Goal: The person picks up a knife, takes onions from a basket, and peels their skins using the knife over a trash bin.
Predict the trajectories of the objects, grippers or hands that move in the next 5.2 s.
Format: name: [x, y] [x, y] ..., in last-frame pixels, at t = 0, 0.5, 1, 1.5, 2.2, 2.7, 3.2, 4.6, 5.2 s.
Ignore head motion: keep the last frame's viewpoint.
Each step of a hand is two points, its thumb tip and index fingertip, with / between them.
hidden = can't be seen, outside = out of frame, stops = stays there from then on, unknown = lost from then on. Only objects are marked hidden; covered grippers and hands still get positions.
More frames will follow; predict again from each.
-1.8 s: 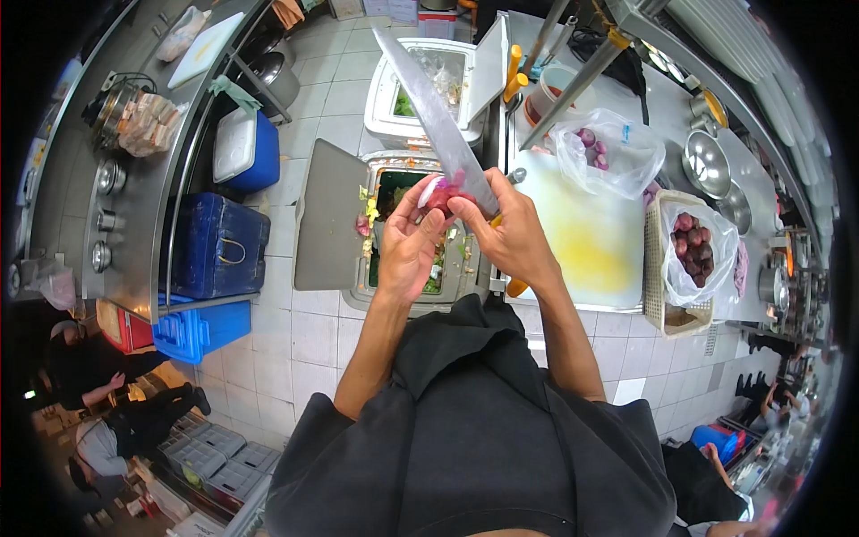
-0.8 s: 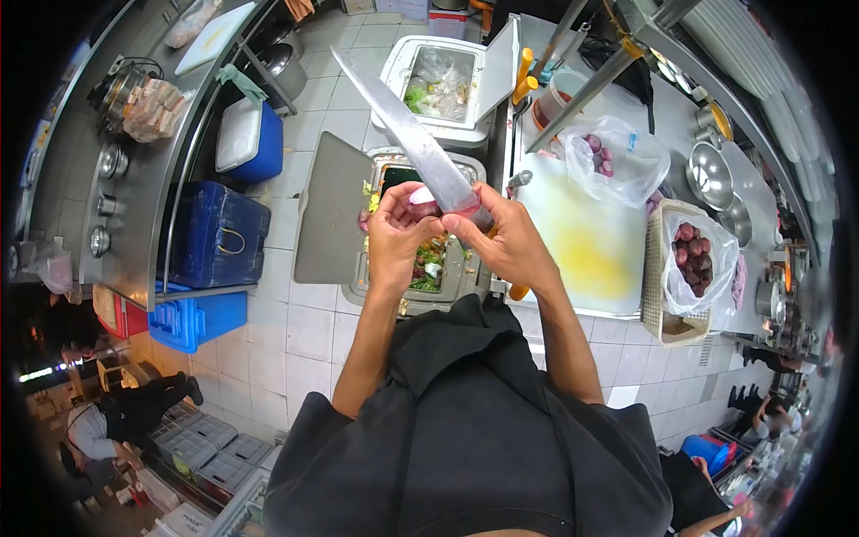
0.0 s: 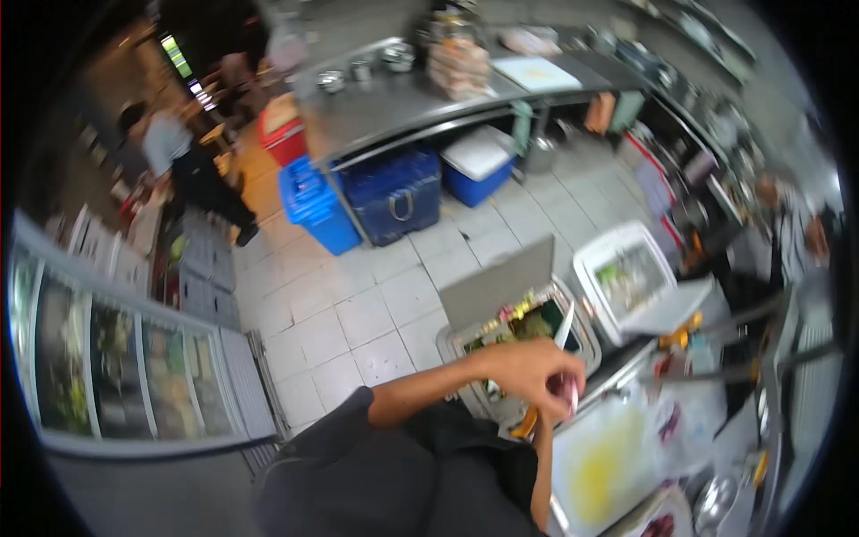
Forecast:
large knife with yellow handle: [560, 338] [534, 360] [531, 366] [562, 357] [580, 369] [573, 370] [579, 362] [589, 367] [581, 358]
red onion: [566, 391] [529, 381] [447, 355] [530, 333] [542, 363] stops
left hand: [564, 414]/[574, 390] outside [435, 328]/[452, 352] [532, 319]/[540, 330] [535, 358]/[549, 359] stops
right hand: [532, 361]/[539, 357] [526, 359]/[525, 367] [527, 364]/[530, 372] [549, 361]/[539, 366] [541, 368]/[557, 379] [537, 371]/[550, 383] [547, 377]/[557, 384] [552, 373]/[568, 383] [546, 374]/[561, 380]

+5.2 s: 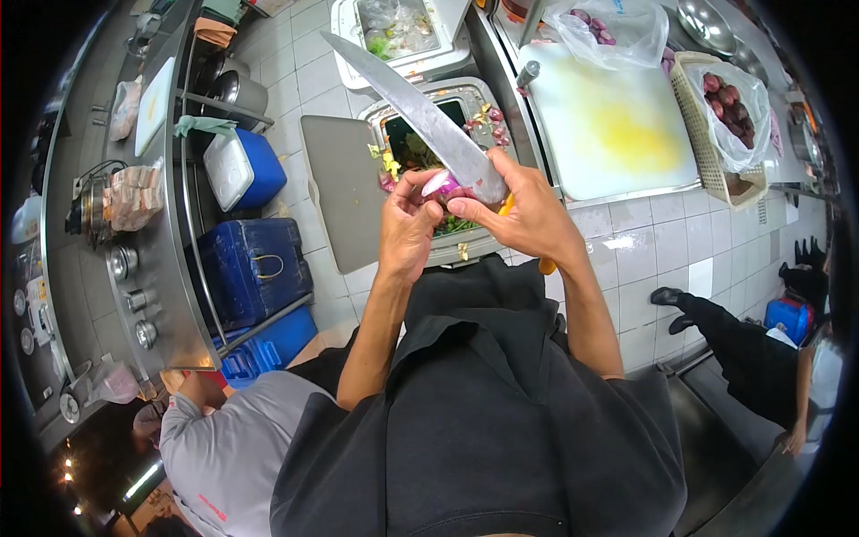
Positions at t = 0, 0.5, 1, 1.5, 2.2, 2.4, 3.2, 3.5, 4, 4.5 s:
large knife with yellow handle: [446, 138] [464, 133] [435, 149] [438, 145] [465, 131] [473, 133] [439, 131] [440, 125] [464, 120] [421, 153]
red onion: [444, 189] [445, 192] [439, 200] [446, 203] [412, 191] [421, 199] [439, 192] [440, 186] [440, 179] [426, 201]
left hand: [430, 202]/[436, 169] [428, 203]/[435, 171] [438, 212]/[434, 182] [432, 204]/[437, 187] [384, 200]/[416, 176] [397, 209]/[421, 181] [419, 201]/[433, 165] [426, 192]/[436, 161] [423, 195]/[431, 163] [428, 195]/[421, 163]
right hand: [453, 205]/[473, 174] [451, 205]/[476, 163] [447, 217]/[472, 181] [455, 199]/[476, 188] [474, 179]/[488, 169] [463, 178]/[476, 167] [461, 170]/[474, 177] [457, 178]/[477, 174] [455, 197]/[479, 144] [446, 219]/[464, 193]

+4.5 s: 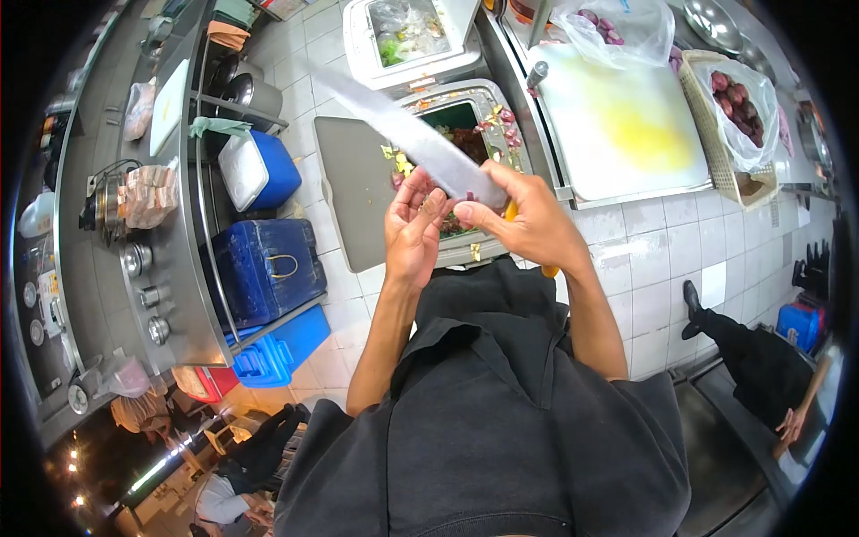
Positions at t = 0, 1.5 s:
large knife with yellow handle: [429, 150] [448, 126]
red onion: [436, 199] [450, 188]
right hand: [454, 214]/[473, 190] [455, 206]/[482, 154]

